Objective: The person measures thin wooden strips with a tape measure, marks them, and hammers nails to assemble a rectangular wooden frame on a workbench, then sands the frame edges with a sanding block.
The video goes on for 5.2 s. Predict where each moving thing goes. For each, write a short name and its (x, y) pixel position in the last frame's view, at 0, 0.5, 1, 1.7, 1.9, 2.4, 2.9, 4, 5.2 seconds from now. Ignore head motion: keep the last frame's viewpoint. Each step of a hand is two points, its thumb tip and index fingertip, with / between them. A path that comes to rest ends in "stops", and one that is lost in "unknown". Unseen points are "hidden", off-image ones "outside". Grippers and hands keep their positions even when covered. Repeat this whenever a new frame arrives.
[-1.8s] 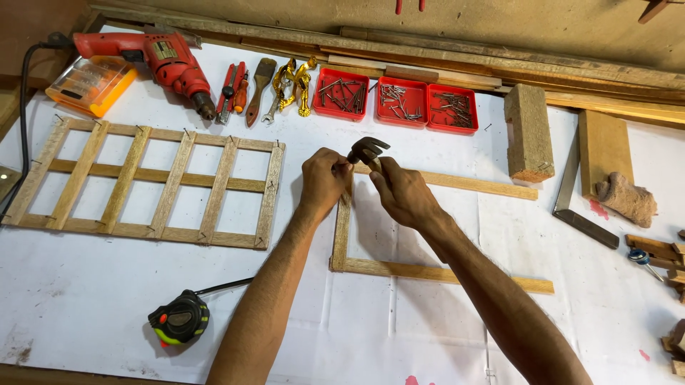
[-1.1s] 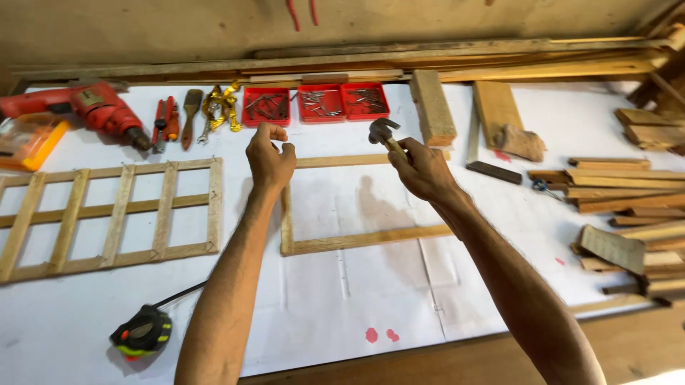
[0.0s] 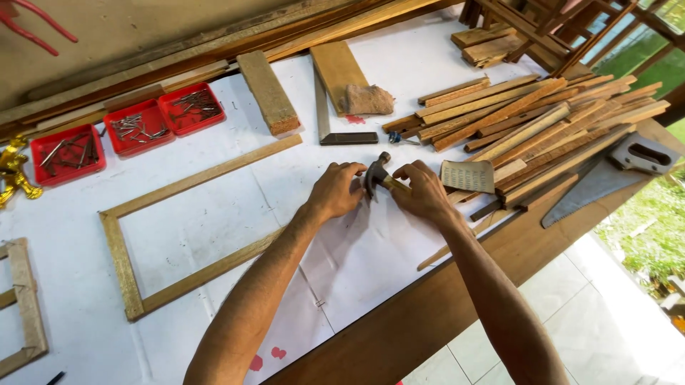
left hand: (361, 193)/(364, 169) (232, 214)/(225, 192) (120, 325)/(107, 304) (134, 327)/(126, 315) (132, 328)/(125, 317) (133, 327)/(125, 316) (132, 327)/(125, 317) (164, 170)/(159, 164) (187, 115)/(187, 112)
right hand: (393, 190)/(397, 177) (276, 195)/(277, 180) (147, 309)/(149, 290) (165, 313)/(153, 300) (175, 304)/(164, 293) (177, 301)/(170, 293) (180, 302)/(172, 292) (242, 155)/(242, 149) (237, 124)/(238, 118)

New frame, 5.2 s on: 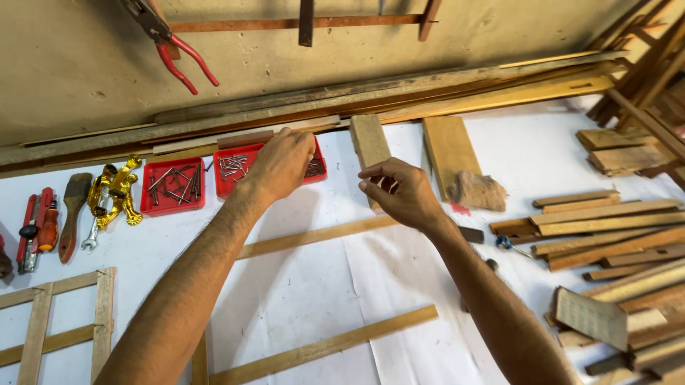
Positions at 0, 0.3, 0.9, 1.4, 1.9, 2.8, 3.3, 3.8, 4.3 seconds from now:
claw hammer with wooden handle: (492, 280) (492, 280) (492, 280) (479, 303) (470, 282) (316, 273) (304, 278) stops
small metal nail: hidden (365, 214) (532, 344) (509, 271) (481, 271) (129, 377) (177, 381) (179, 378) (180, 376)
left hand: (306, 155)/(307, 152) (353, 211)/(363, 196) (517, 337)/(520, 335) (499, 270)/(503, 268) (471, 269)/(473, 262) (142, 357)/(146, 347) (183, 373)/(184, 369) stops
right hand: (363, 186)/(364, 177) (434, 235)/(434, 218) (524, 342)/(520, 317) (495, 312)/(510, 298) (502, 303)/(498, 309) (216, 363)/(241, 348) (196, 347)/(221, 338) (211, 345)/(233, 341) (212, 346)/(234, 341)

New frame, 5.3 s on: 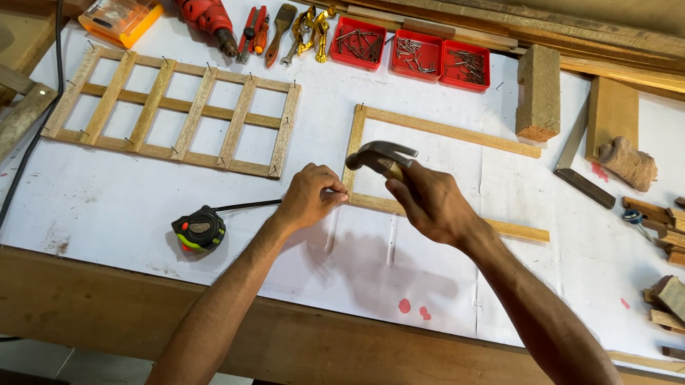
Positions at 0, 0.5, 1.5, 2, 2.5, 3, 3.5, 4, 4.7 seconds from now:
claw hammer with wooden handle: (417, 192) (414, 198) (517, 236) (624, 313) (631, 344) (641, 355) stops
small metal nail: (347, 196) (347, 196) (338, 201) stops
left hand: (347, 197)/(343, 196) (347, 199)/(342, 196) (422, 186)/(422, 173) (569, 264)/(587, 243) (586, 296)/(601, 273) (521, 237)/(529, 214) (357, 187)/(349, 167) (371, 172)/(362, 148) (588, 209)/(592, 188)
right hand: (389, 187)/(400, 189) (387, 192)/(400, 198) (500, 221)/(501, 221) (614, 298)/(619, 287) (623, 322)/(638, 310) (554, 251)/(560, 239) (424, 212)/(432, 195) (424, 194)/(430, 183) (617, 233)/(628, 229)

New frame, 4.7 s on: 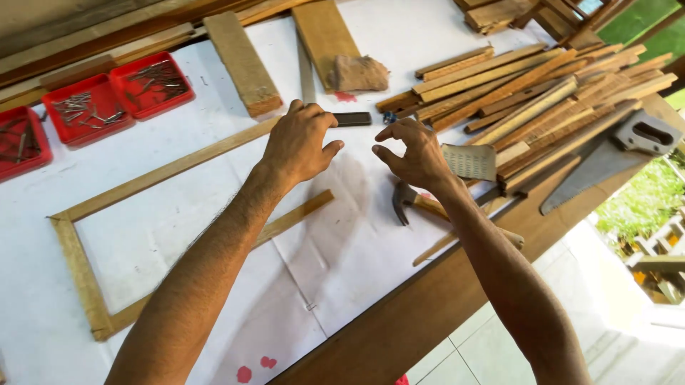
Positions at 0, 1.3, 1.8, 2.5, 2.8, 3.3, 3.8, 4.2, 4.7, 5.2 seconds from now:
piece of brown sandpaper with printed backing: (469, 161) (361, 176) (249, 192) (138, 273) (14, 316) (47, 295) (103, 298) (103, 300) (80, 254) (91, 286)
left hand: (340, 146)/(331, 125) (360, 181)/(349, 154) (210, 186)/(209, 167) (99, 274)/(74, 272) (10, 294)/outside (42, 304)/outside (117, 319)/(106, 297) (126, 321)/(102, 292) (128, 322)/(82, 260) (109, 314)/(89, 278)
right hand: (376, 149)/(381, 139) (373, 156)/(369, 145) (283, 199)/(270, 171) (200, 232)/(188, 233) (85, 340)/outside (103, 271)/(68, 264) (140, 296)/(107, 290) (141, 291)/(104, 285) (130, 240)/(88, 241) (140, 270)/(99, 270)

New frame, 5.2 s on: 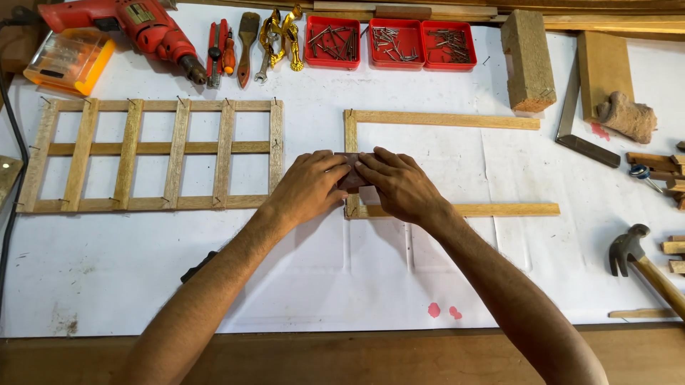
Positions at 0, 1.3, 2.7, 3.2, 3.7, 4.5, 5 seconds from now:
piece of brown sandpaper with printed backing: (352, 172) (353, 182) (350, 179) (353, 145) (353, 189) (378, 129) (451, 155)
left hand: (350, 200)/(348, 165) (337, 203)/(345, 183) (334, 201)/(340, 180) (341, 167)/(342, 149) (342, 209)/(344, 188) (360, 119)/(361, 120) (417, 105)/(443, 126)
right hand: (381, 181)/(357, 163) (382, 197)/(356, 175) (374, 191)/(353, 171) (378, 155)/(353, 137) (386, 205)/(358, 182) (399, 128)/(386, 106) (525, 119)/(482, 143)

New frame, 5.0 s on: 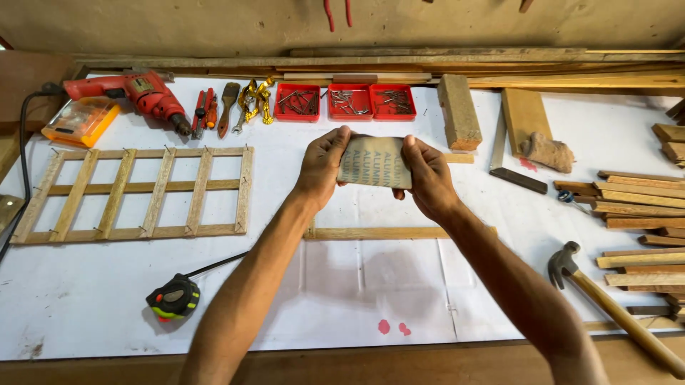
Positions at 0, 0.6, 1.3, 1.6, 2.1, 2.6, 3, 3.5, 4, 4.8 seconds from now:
piece of brown sandpaper with printed backing: (375, 161) (430, 131) (365, 150) (356, 148) (390, 152) (522, 191) (532, 225) (519, 231) (557, 223) (557, 223)
left hand: (344, 126)/(367, 142) (427, 116)/(422, 122) (343, 166)/(333, 161) (342, 204)/(337, 205) (367, 167)/(363, 176) (539, 205)/(552, 163) (553, 216)/(555, 192) (541, 220)/(540, 192) (501, 211)/(499, 193) (224, 243)/(211, 226)
right hand: (419, 132)/(396, 152) (466, 174)/(470, 147) (372, 171)/(371, 162) (348, 151)/(351, 142) (417, 182)/(422, 176) (585, 196)/(575, 192) (586, 214)/(588, 206) (564, 215)/(570, 209) (508, 192)/(514, 178) (246, 219)/(242, 207)

